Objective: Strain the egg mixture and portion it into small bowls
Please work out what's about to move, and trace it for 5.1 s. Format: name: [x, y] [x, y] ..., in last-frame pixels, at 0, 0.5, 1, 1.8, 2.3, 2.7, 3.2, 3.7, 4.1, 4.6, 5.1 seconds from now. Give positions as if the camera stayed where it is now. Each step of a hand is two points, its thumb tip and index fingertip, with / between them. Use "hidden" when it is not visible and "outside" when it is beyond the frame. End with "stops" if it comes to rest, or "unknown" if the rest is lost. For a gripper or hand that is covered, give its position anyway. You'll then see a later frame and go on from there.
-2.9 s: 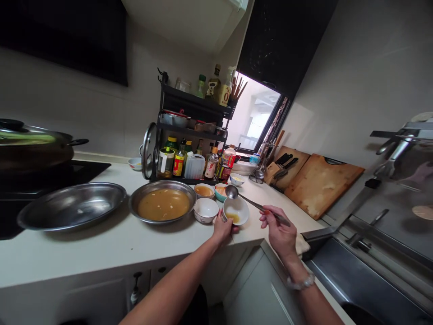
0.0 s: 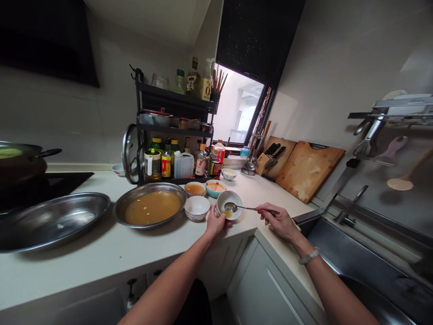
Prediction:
long-handled metal spoon: [248, 209] [247, 205] [252, 199] [199, 193] [211, 183] [220, 188] [226, 188] [204, 185] [192, 181] [220, 190] [228, 188]
white bowl with red flower pattern: [229, 206] hidden hidden [215, 207] stops
right hand: [260, 211]/[255, 210] [264, 201]/[264, 202] [270, 195]/[270, 197] [213, 187]/[214, 189] [221, 185]/[221, 183] [225, 183]/[227, 185] [237, 178]/[240, 183] [216, 177]/[220, 179] [202, 188]/[201, 184] [228, 183]/[229, 185] [239, 181]/[242, 184]

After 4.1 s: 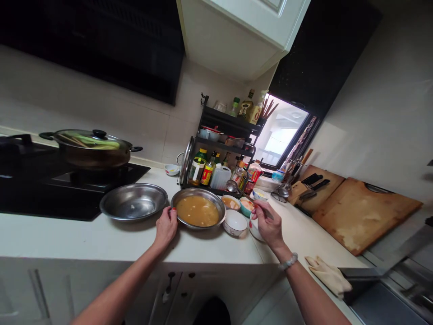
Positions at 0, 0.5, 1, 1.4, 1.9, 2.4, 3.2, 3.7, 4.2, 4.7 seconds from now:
long-handled metal spoon: [246, 198] [261, 211] [268, 211] [263, 207] [241, 202] [263, 207] [269, 212] [259, 207] [242, 202] [263, 210]
right hand: [257, 207]/[253, 203] [271, 206]/[271, 208] [282, 207]/[285, 211] [279, 203]/[280, 207] [256, 208]/[253, 204] [270, 205]/[270, 205] [283, 208]/[286, 212] [275, 203]/[277, 206] [254, 212]/[251, 208] [269, 206]/[269, 207]

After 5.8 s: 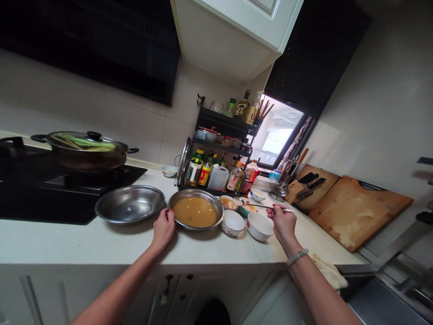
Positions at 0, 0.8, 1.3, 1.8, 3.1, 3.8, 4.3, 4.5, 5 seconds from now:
long-handled metal spoon: [258, 206] [244, 199] [262, 208] [263, 211] [267, 212] stops
right hand: [273, 201]/[275, 204] [256, 207]/[253, 203] [269, 204]/[268, 205] [270, 206]/[270, 207] [279, 209]/[281, 211] stops

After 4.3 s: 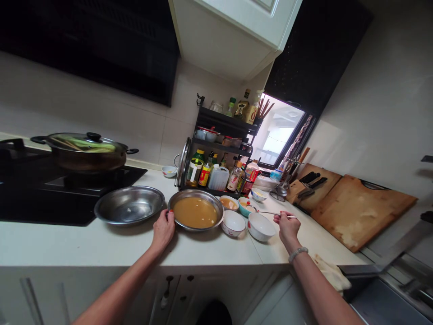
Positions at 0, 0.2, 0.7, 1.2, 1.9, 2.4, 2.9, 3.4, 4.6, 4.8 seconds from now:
long-handled metal spoon: [269, 213] [269, 212] [269, 213] [270, 213] [254, 206] [234, 208] [262, 207] [266, 210] [262, 203] [261, 208]
right hand: [280, 209]/[283, 211] [280, 208]/[283, 212] [279, 208]/[283, 212] [281, 208]/[285, 212] [269, 204]/[271, 205] [247, 211]/[244, 209] [269, 205]/[269, 204] [278, 204]/[281, 208] [267, 201]/[267, 201] [268, 205]/[267, 205]

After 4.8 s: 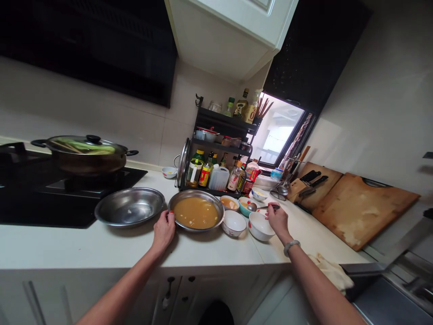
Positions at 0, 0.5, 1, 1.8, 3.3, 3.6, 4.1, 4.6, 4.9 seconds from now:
long-handled metal spoon: [262, 208] [266, 209] [257, 204] [261, 201] [262, 212] [255, 211] [246, 209] [250, 202] [262, 205]
right hand: [268, 205]/[268, 204] [278, 203]/[281, 207] [268, 199]/[271, 201] [267, 198]/[268, 199] [273, 205]/[277, 209] [268, 205]/[272, 209] [259, 204]/[261, 207] [261, 206]/[258, 203] [270, 203]/[269, 203]

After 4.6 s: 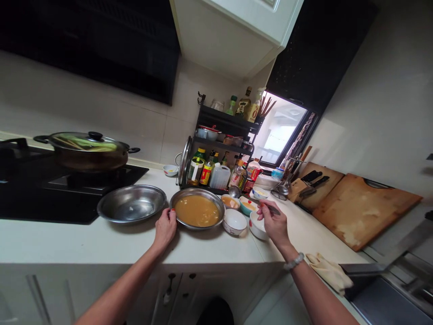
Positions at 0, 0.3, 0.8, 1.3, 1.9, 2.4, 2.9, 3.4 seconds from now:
long-handled metal spoon: [252, 201] [264, 205] [265, 209] [266, 205] [241, 205] [263, 203] [263, 207] [264, 209]
right hand: [263, 205]/[259, 202] [271, 202]/[270, 202] [276, 204]/[279, 207] [279, 200]/[281, 203] [253, 205]/[252, 205] [272, 201]/[270, 201] [270, 204]/[269, 204] [271, 205]/[271, 206]

